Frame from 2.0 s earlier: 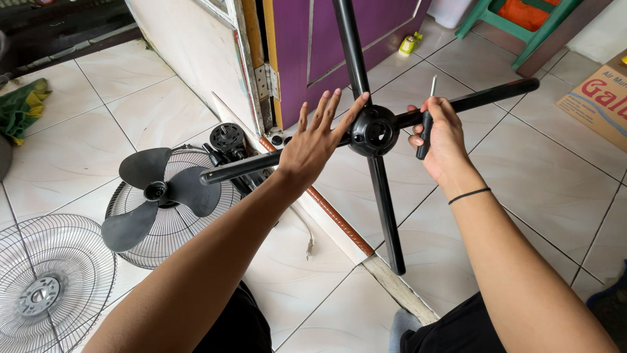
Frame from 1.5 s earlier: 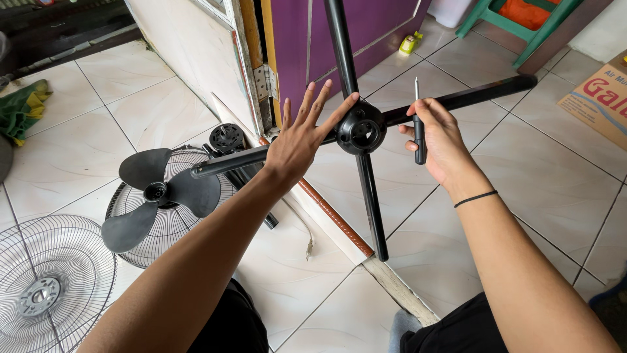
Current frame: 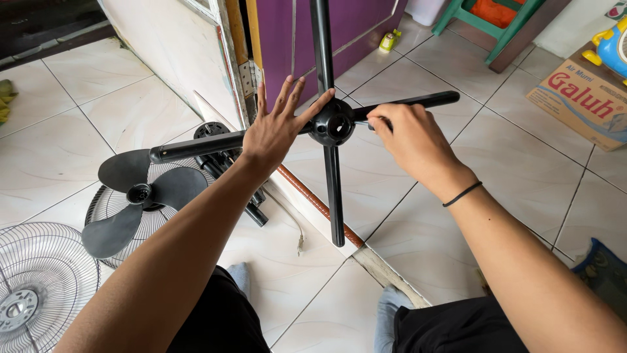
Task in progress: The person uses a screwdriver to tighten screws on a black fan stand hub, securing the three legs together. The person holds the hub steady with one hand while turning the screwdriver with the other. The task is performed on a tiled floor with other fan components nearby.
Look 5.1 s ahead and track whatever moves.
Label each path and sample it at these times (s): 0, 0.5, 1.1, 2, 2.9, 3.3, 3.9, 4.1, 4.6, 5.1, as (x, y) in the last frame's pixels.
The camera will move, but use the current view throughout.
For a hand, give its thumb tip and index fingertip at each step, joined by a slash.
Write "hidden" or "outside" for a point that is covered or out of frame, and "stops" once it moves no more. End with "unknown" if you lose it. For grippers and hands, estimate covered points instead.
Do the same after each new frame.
black cross-shaped fan stand base: (331, 122) (325, 120) (326, 128) (323, 118) (320, 116) (322, 118) (330, 124) (334, 129) (334, 131) (324, 117)
black-handled screwdriver: (373, 124) (371, 128) (372, 133) (372, 126) (367, 122) (369, 125) (360, 118) (353, 118) (367, 119) (381, 119)
left hand: (265, 122)/(330, 96) (287, 133)/(322, 95) (263, 121)/(328, 102) (257, 120)/(319, 91) (252, 121)/(314, 89) (256, 120)/(316, 89) (266, 120)/(328, 97) (266, 123)/(334, 103) (272, 122)/(337, 106) (260, 122)/(317, 92)
right hand: (374, 124)/(373, 120) (368, 132)/(372, 120) (368, 129)/(378, 134) (368, 134)/(375, 123) (364, 126)/(370, 124) (367, 130)/(365, 120) (363, 126)/(355, 109) (365, 127)/(354, 115) (366, 130)/(352, 118) (375, 125)/(374, 112)

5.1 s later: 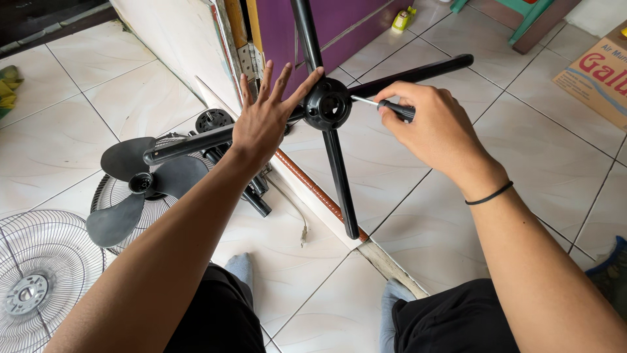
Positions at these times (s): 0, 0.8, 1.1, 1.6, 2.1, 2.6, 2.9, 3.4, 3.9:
black cross-shaped fan stand base: (327, 104) (326, 105) (322, 103) (319, 101) (319, 109) (305, 109) (299, 110) (299, 109) (297, 105)
black-handled screwdriver: (386, 106) (375, 105) (373, 102) (365, 108) (370, 105) (351, 113) (349, 114) (347, 110) (352, 107)
left hand: (261, 110)/(319, 78) (271, 114)/(319, 80) (260, 111)/(316, 78) (255, 109)/(310, 77) (252, 108)/(312, 81) (235, 115)/(295, 83) (239, 116)/(290, 83) (239, 116)/(288, 82) (229, 116)/(284, 79)
right hand: (380, 111)/(379, 98) (371, 111)/(379, 104) (370, 109)/(378, 101) (361, 115)/(374, 103) (367, 107)/(377, 104) (349, 125)/(357, 106) (345, 122)/(359, 105) (353, 108)/(367, 115) (353, 104)/(365, 106)

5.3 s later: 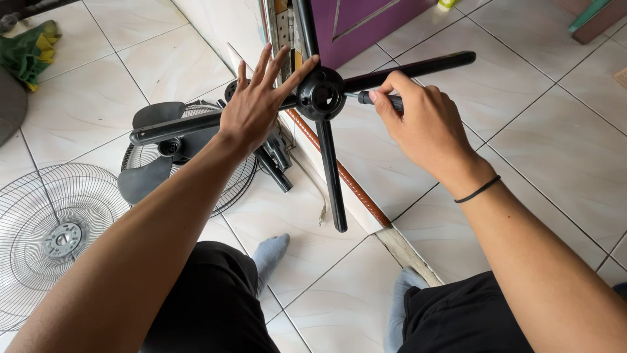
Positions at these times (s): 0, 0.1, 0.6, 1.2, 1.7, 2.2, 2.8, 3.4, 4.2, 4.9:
black cross-shaped fan stand base: (320, 94) (321, 95) (322, 89) (323, 94) (324, 96) (327, 98) (331, 103) (330, 102) (327, 99) (329, 96)
black-handled screwdriver: (372, 98) (372, 99) (372, 102) (375, 102) (378, 102) (377, 108) hidden hidden (399, 95) (377, 107)
left hand: (251, 95)/(313, 64) (254, 96)/(315, 65) (260, 94)/(313, 61) (255, 95)/(317, 66) (260, 97)/(320, 66) (259, 98)/(322, 69) (264, 95)/(328, 70) (262, 94)/(326, 68) (252, 93)/(321, 66) (257, 92)/(324, 65)
right hand: (376, 99)/(386, 99) (374, 96)/(383, 93) (369, 110)/(382, 102) (378, 105)/(387, 103) (376, 106)/(385, 99) (372, 114)/(377, 89) (361, 167)/(352, 152) (304, 344)/(297, 321) (391, 102)/(388, 88) (373, 114)/(370, 97)

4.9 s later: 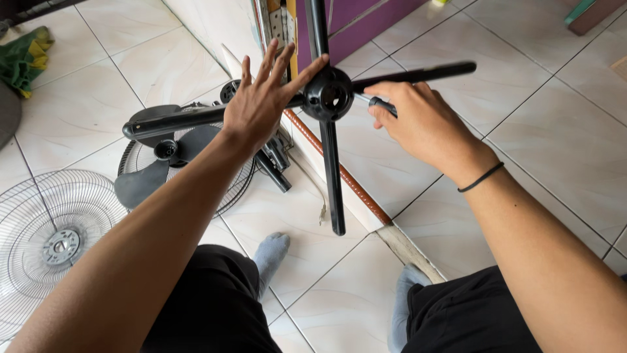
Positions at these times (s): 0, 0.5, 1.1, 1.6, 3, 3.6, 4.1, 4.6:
black-handled screwdriver: (377, 103) (371, 95) (362, 101) (361, 100) (364, 98) stops
right hand: (373, 110)/(369, 93) (372, 96)/(382, 93) (368, 112)/(377, 102) (360, 100)/(374, 102) (363, 103)/(377, 100) (363, 108)/(377, 103) (366, 104)/(380, 101) (366, 108)/(377, 96)

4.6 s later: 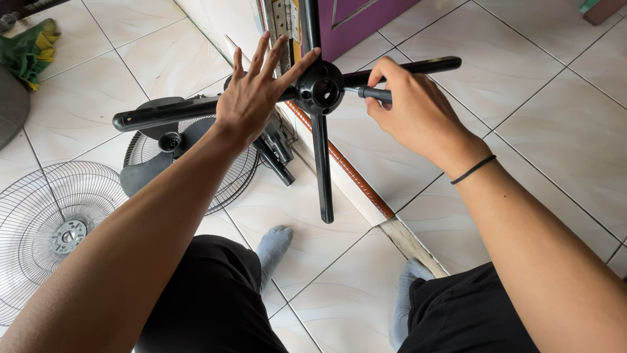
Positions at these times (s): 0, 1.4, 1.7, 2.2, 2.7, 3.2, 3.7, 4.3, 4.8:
black-handled screwdriver: (369, 92) (369, 90) (368, 88) (370, 82) (368, 75) (371, 83) (371, 79) (366, 88) (372, 90)
right hand: (368, 101)/(379, 89) (368, 96)/(373, 98) (366, 95)/(370, 84) (371, 82)/(384, 79) (366, 72)/(383, 69) (370, 80)/(379, 85) (365, 70)/(373, 77) (362, 93)/(374, 77) (369, 87)/(385, 90)

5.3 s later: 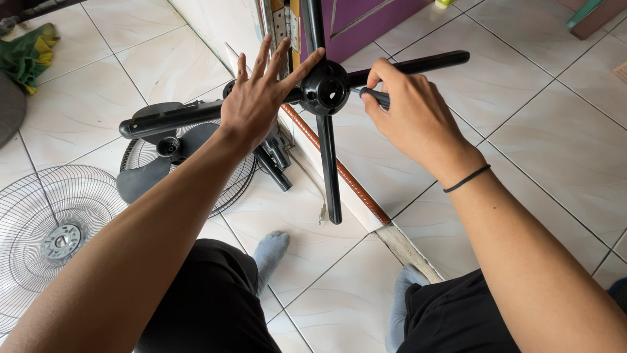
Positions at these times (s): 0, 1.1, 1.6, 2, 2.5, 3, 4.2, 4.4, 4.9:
black-handled screwdriver: (370, 95) (372, 87) (373, 90) (368, 87) (376, 76) (374, 79) stops
right hand: (363, 96)/(377, 90) (367, 91)/(377, 84) (372, 93)/(385, 94) (370, 93)/(379, 88) (377, 76)/(390, 81) (371, 82)/(382, 75) (369, 90)/(386, 76) (377, 85)/(394, 91) (373, 87)/(388, 82)

